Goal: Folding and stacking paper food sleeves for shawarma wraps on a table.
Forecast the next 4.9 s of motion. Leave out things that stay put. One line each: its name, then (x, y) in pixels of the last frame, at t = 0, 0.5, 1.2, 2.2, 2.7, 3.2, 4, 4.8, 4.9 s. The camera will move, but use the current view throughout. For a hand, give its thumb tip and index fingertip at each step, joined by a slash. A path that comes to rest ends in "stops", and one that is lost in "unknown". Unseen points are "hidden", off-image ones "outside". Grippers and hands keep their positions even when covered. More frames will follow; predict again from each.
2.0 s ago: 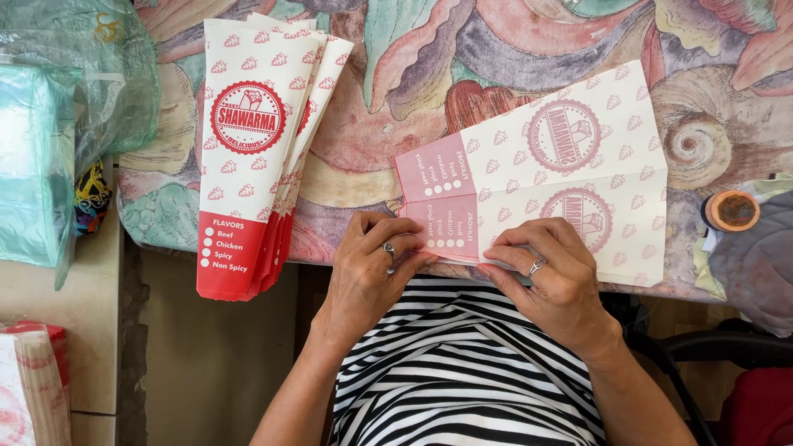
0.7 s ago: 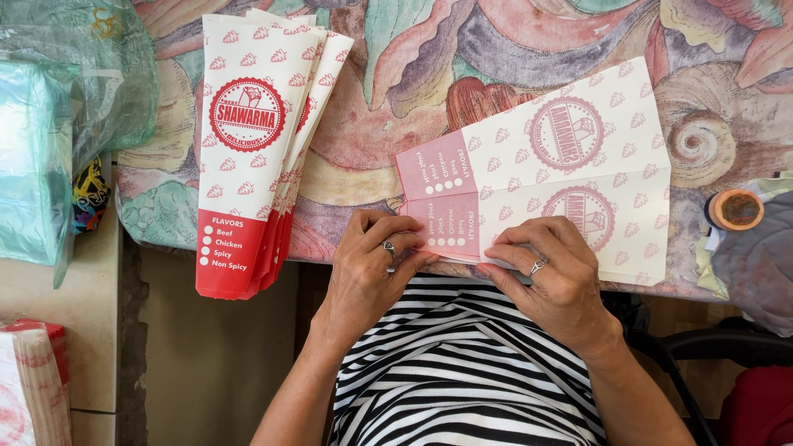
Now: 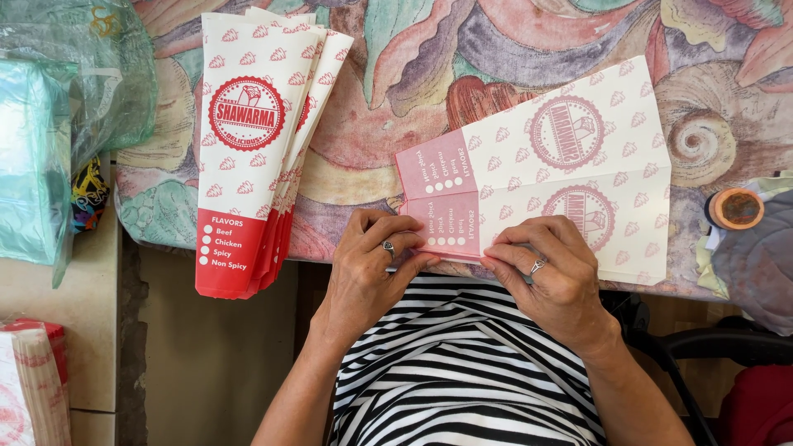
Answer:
left hand: (437, 251)/(423, 246) (437, 244)/(422, 243) (429, 247)/(423, 243) (433, 238)/(411, 246) (428, 236)/(406, 241) (441, 279)/(464, 248) (448, 279)/(506, 255) (441, 262)/(558, 260) (449, 264)/(561, 257)
right hand: (489, 251)/(492, 255) (488, 254)/(490, 256) (491, 253)/(489, 258) (492, 240)/(496, 246) (493, 242)/(500, 247) (494, 253)/(528, 252) (521, 251)/(538, 249) (564, 256)/(583, 252) (556, 258)/(576, 251)

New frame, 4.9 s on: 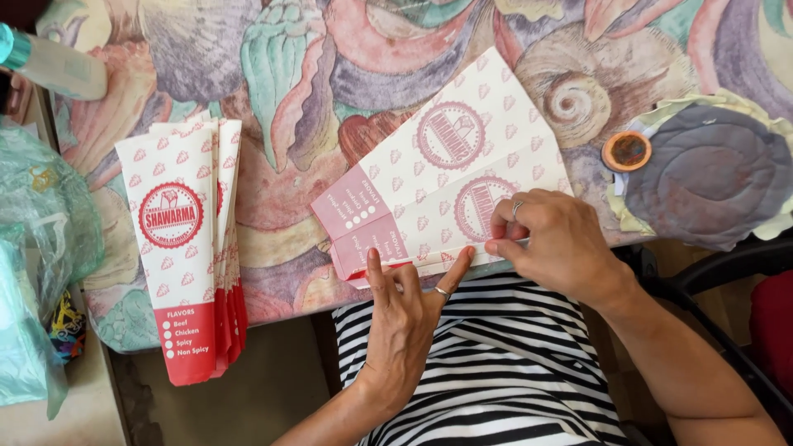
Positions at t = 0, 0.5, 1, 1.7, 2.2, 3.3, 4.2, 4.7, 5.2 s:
red and white shawarma paper sleeve: (454, 181) (458, 180) (458, 178) (458, 177) (454, 181) (452, 182) (440, 187) stops
small orange round cap: (627, 151) (627, 151) (627, 151) (609, 176) (593, 232) (490, 251) (413, 265) (394, 266) (411, 261)
left hand: (384, 286)/(476, 249) (385, 284)/(475, 251) (384, 288)/(476, 250) (388, 286)/(475, 249) (393, 286)/(473, 248) (409, 284)/(472, 247) (419, 281)/(406, 259) (406, 277)/(405, 258) (439, 275)/(430, 263)
right hand: (489, 247)/(502, 236) (513, 244)/(527, 229) (527, 239)/(562, 216) (579, 174)/(594, 177) (565, 243)/(577, 231) (475, 277)/(475, 259) (398, 278)/(397, 270) (397, 256)/(378, 229) (445, 267)/(441, 262)

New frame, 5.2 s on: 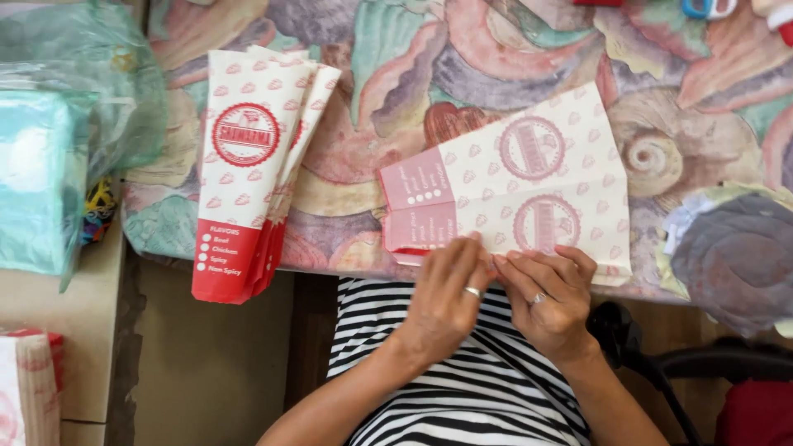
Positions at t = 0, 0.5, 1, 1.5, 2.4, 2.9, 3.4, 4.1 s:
red and white shawarma paper sleeve: (518, 190) (518, 190) (518, 190) (518, 189) (517, 187) (530, 163) (509, 171) (517, 178)
small orange round cap: (468, 251) (374, 241) (354, 227) (340, 218) stops
left hand: (497, 271)/(490, 258) (388, 244)/(378, 233) (371, 230)/(361, 225) (418, 251)/(428, 250) (459, 280)/(478, 264) (478, 279)/(484, 261) (489, 279)/(479, 267) (502, 275)/(478, 238)
right hand: (496, 267)/(496, 261) (498, 268)/(498, 258) (499, 269)/(500, 260) (496, 259)/(498, 260) (498, 254)/(502, 258) (572, 229)/(584, 226) (502, 231)/(485, 237) (498, 112)/(500, 106)

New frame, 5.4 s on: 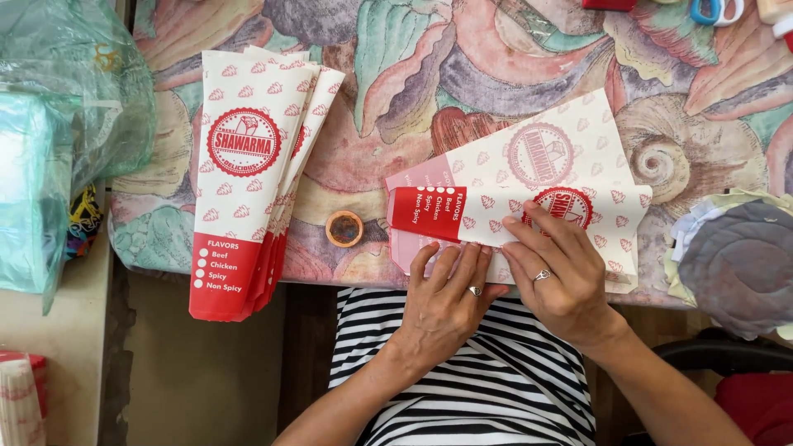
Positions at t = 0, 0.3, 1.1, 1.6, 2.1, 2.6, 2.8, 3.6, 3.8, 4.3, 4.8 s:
small orange round cap: (343, 228) (343, 228) (343, 228) (343, 228) (343, 228) (343, 228) (343, 228) (343, 228) (343, 228) (345, 228) (462, 202)
left hand: (509, 285)/(488, 249) (503, 277)/(491, 248) (462, 252)/(470, 243) (464, 240)/(467, 241) (458, 234)/(471, 239) (460, 242)/(473, 240) (460, 243)/(466, 244) (534, 317)/(531, 243) (523, 319)/(531, 242) (500, 290)/(534, 255) (482, 277)/(526, 254)
right hand: (502, 245)/(506, 241) (503, 247)/(507, 250) (502, 245)/(505, 248) (550, 256)/(545, 258) (595, 275)/(601, 269) (596, 266)/(601, 266) (601, 273)/(602, 271) (594, 283)/(575, 274) (615, 277)/(576, 271) (347, 241)/(337, 244) (457, 213)/(440, 195)

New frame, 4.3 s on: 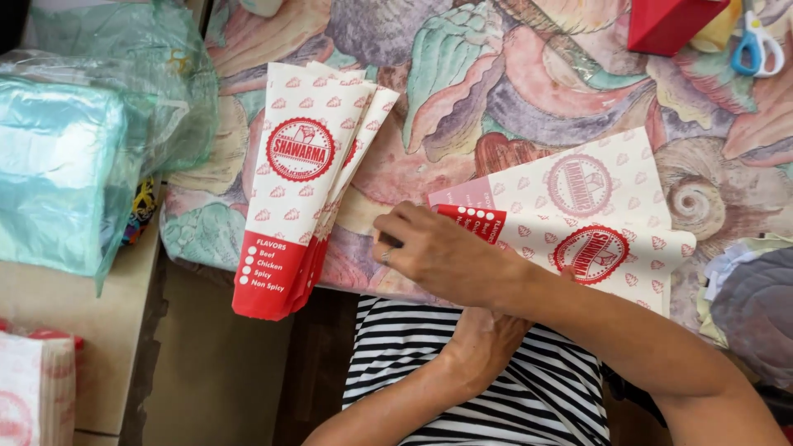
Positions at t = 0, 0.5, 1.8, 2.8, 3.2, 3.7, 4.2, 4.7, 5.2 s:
red and white shawarma paper sleeve: (564, 248) (565, 249) (553, 246) (556, 244) (555, 244) (464, 140) (294, 185) stops
small orange round cap: (388, 237) (505, 221) (587, 209) (681, 225) (695, 230) (697, 232) (706, 233) stops
red and white shawarma paper sleeve: (559, 204) (559, 204) (559, 204) (559, 204) (559, 204) (559, 204) (559, 204) (566, 224) (564, 225)
left hand: (530, 311)/(569, 279) (516, 297)/(564, 277) (517, 293)/(569, 270) (575, 343)/(571, 265) (537, 275)/(574, 260) (407, 163)/(411, 111) (344, 225)/(273, 191) (398, 252)/(372, 183) (454, 294)/(445, 225)
right hand: (394, 249)/(384, 251) (503, 232)/(489, 213) (583, 234)/(572, 204) (669, 232)/(678, 212) (682, 233)/(693, 213) (689, 237)/(698, 214) (693, 237)/(711, 225) (630, 325)/(658, 276) (635, 325)/(669, 287)

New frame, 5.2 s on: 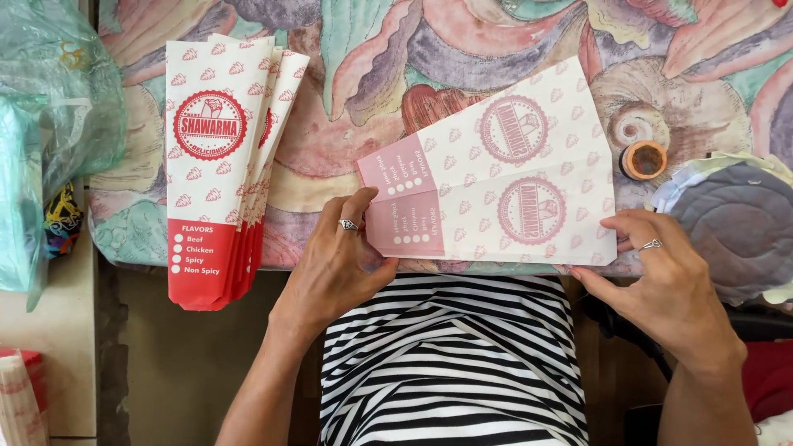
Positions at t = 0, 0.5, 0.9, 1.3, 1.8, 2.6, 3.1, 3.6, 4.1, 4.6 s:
left hand: (394, 262)/(373, 192) (400, 262)/(384, 216) (399, 260)/(386, 221) (401, 255)/(386, 221) (404, 247)/(385, 219) (402, 256)/(383, 224) (397, 241)/(386, 243) (397, 236)/(386, 243) (395, 239)/(387, 242) (411, 269)/(427, 245)
right hand: (580, 268)/(608, 225) (586, 266)/(610, 231) (508, 265)/(517, 245) (501, 254)/(496, 249) (499, 254)/(496, 249) (451, 249)/(451, 252) (453, 246)/(456, 249) (453, 236)/(456, 240) (453, 238)/(454, 237) (471, 253)/(484, 245)

